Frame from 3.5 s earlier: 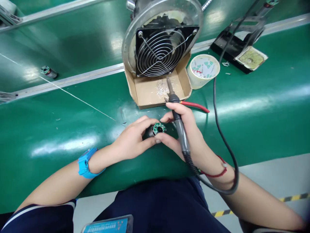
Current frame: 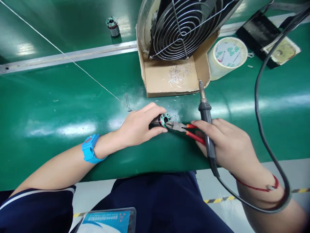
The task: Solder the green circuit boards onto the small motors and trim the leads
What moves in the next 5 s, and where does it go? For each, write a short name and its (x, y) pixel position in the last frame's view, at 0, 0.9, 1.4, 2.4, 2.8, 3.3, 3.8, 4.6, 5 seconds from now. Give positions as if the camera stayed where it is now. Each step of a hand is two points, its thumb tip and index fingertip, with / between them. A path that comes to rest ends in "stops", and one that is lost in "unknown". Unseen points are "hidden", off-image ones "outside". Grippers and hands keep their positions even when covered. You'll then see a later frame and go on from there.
soldering iron: (207, 126) (232, 96) (228, 96) (206, 121) (199, 120) (197, 125) (196, 121) (190, 130) (184, 124)
red-handled cutters: (186, 129) (197, 98) stops
small motor with green circuit board: (163, 120) outside outside stops
small motor with green circuit board: (113, 27) (113, 27) (81, 29) (174, 135) (171, 134) (171, 134) (172, 131) (160, 120) (165, 115)
left hand: (163, 128)/(163, 114) (129, 34)/(125, 27) (94, 46)/(88, 38) (179, 153)/(177, 126) (178, 150)/(175, 125) (179, 152)/(174, 127) (178, 146)/(175, 124) (160, 119)/(157, 114) (157, 115)/(146, 88)
right hand: (196, 135)/(191, 124) (219, 97)/(224, 78) (212, 98)/(219, 77) (179, 123)/(178, 97) (175, 124)/(173, 99) (178, 123)/(173, 102) (176, 123)/(176, 101) (166, 130)/(169, 108) (168, 122)/(165, 108)

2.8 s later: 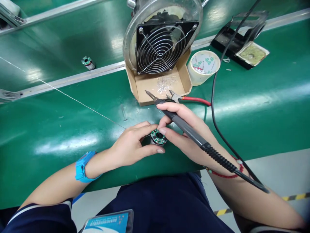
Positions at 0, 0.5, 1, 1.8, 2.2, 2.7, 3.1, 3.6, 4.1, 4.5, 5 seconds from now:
soldering iron: (180, 124) (178, 127) (177, 125) (173, 132) (170, 128) (168, 125) (205, 129) (217, 131) (215, 133) (210, 128) hidden
small motor with green circuit board: (158, 138) (158, 137) (159, 135) (149, 127) (154, 121) (154, 116) stops
small motor with green circuit board: hidden hidden hidden (108, 41) (108, 41) (100, 51) (118, 89) (121, 94) stops
solder wire: (65, 95) (65, 95) (65, 95) (65, 95) (65, 95) (65, 95) (65, 95) (62, 71) (75, 80) (78, 86) (76, 85)
left hand: (168, 151)/(165, 130) (169, 153)/(165, 131) (168, 148)/(165, 128) (150, 125)/(147, 121) (148, 122)/(136, 100) (106, 47)/(99, 43) (121, 95)/(114, 80) (141, 120)/(149, 117) (148, 118)/(154, 111) (153, 122)/(157, 113) (153, 123)/(157, 106)
right hand: (161, 129)/(157, 108) (164, 127)/(156, 111) (163, 128)/(158, 110) (155, 135)/(154, 116) (158, 127)/(153, 115) (161, 124)/(154, 112) (183, 123)/(186, 112) (191, 124)/(190, 120) (186, 127)/(185, 122) (186, 124)/(187, 119) unknown

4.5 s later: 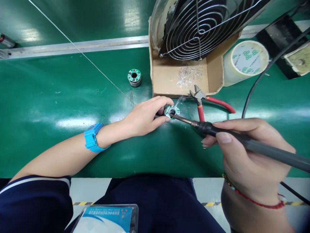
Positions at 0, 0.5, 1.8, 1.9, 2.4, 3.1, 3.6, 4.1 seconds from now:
soldering iron: (245, 142) hidden (234, 123) (235, 109) (245, 110) (262, 137) (225, 128) (217, 130)
red-handled cutters: (205, 104) (205, 104) (207, 114) (207, 102) (206, 106) stops
small motor with green circuit board: (170, 112) (170, 113) (173, 117) (172, 99) (97, 20) (74, 6) stops
small motor with green circuit board: (135, 78) (135, 78) (135, 78) (135, 78) (135, 78) (153, 113) (185, 138) (183, 137)
solder wire: (82, 53) (79, 52) (50, 34) stops
left hand: (164, 119)/(172, 109) (163, 119)/(172, 101) (171, 125)/(169, 108) (169, 110)/(162, 90) (106, 29)/(98, 19) (154, 122)/(157, 106) (185, 153)/(185, 128) (183, 149)/(179, 127)

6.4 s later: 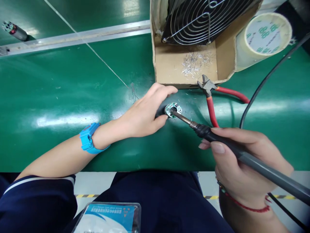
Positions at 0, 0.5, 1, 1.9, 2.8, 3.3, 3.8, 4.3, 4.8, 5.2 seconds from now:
soldering iron: hidden (245, 143) (274, 96) (229, 123) (250, 96) (253, 102) (252, 107) (251, 116) (233, 114) (231, 118)
red-handled cutters: (215, 96) (215, 96) (215, 96) (198, 127) (216, 94) stops
small motor with green circuit board: (171, 111) (172, 110) (172, 110) (173, 117) outside outside stops
small motor with green circuit board: hidden hidden (143, 0) (143, 0) (143, 0) outside (133, 88) (184, 124) (184, 129) (181, 129)
solder wire: (92, 49) (98, 56) (86, 44) hidden hidden hidden hidden hidden hidden hidden
left hand: (160, 115)/(179, 101) (165, 116)/(177, 106) (166, 119)/(180, 101) (172, 127)/(173, 110) (129, 12)/(124, 1) (91, 13)/outside (135, 98)/(138, 85) (183, 139)/(190, 115) (187, 144)/(188, 127) (185, 145)/(184, 125)

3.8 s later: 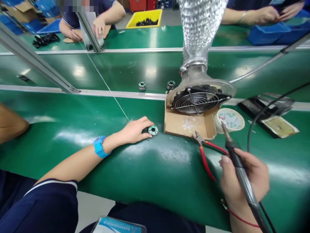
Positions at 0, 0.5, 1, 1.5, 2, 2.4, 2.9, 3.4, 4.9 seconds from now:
soldering iron: (227, 163) (217, 167) (211, 163) (209, 166) (203, 163) (189, 160) (177, 164) (188, 168) hidden
small motor with green circuit board: (152, 131) (183, 164) (183, 167) (181, 167) (179, 159) (178, 153) stops
small motor with green circuit board: (170, 85) (170, 85) (170, 85) (170, 85) (170, 85) (170, 85) (136, 82) (150, 113) (150, 113)
solder wire: (107, 85) (107, 85) (107, 85) (107, 85) (107, 85) (116, 75) (107, 73) (114, 98) (132, 111)
left hand: (151, 136)/(154, 128) (182, 175)/(188, 159) (185, 180)/(187, 167) (183, 180)/(184, 165) (178, 169)/(181, 157) (141, 90)/(139, 88) (138, 88)/(138, 81) (143, 114)/(150, 114) (169, 152)/(173, 150)

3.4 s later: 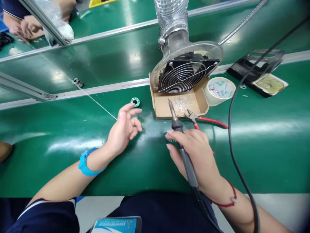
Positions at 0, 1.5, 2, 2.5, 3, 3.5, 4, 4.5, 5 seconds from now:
soldering iron: (184, 151) hidden (222, 156) (225, 146) (226, 139) (220, 151) (222, 124) (234, 127) (230, 125)
red-handled cutters: (200, 123) (200, 123) (200, 123) (200, 123) (203, 138) (193, 148) (199, 119) (205, 124) (205, 124)
small motor with green circuit board: (171, 138) (173, 136) (172, 137) (172, 137) (172, 140) (170, 141) (150, 96) (118, 72) (116, 82)
small motor with green circuit board: (135, 102) (135, 102) (135, 102) (135, 102) (135, 102) (135, 102) (135, 102) (135, 102) (135, 112)
solder wire: (87, 95) (114, 105) (118, 105) (113, 101) (83, 83) stops
left hand: (123, 105)/(135, 104) (164, 138)/(168, 135) (168, 141)/(174, 132) (167, 142)/(172, 125) (173, 146)/(172, 135) (172, 147)/(172, 135) (146, 96)/(140, 88) (123, 77)/(115, 68) (136, 116)/(135, 108)

